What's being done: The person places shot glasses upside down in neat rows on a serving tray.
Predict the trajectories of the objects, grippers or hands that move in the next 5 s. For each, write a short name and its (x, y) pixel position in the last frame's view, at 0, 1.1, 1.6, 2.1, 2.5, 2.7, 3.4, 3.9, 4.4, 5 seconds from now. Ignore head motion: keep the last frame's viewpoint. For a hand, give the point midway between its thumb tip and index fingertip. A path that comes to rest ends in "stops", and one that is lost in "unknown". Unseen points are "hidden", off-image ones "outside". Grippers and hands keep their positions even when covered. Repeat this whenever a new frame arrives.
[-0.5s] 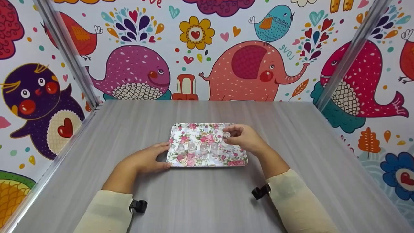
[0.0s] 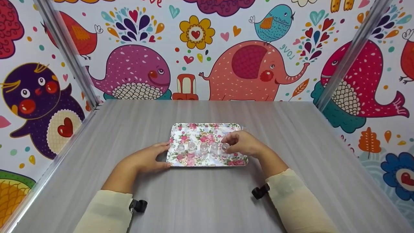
clear shot glass: (245, 129) (245, 129) (245, 131) (246, 131) (244, 125) (241, 123) (242, 125) (241, 124) (240, 131) (236, 149)
right hand: (223, 151) (248, 122) (244, 133) (244, 134) (241, 130) (238, 127) (238, 132) (240, 129) (239, 131) (232, 151)

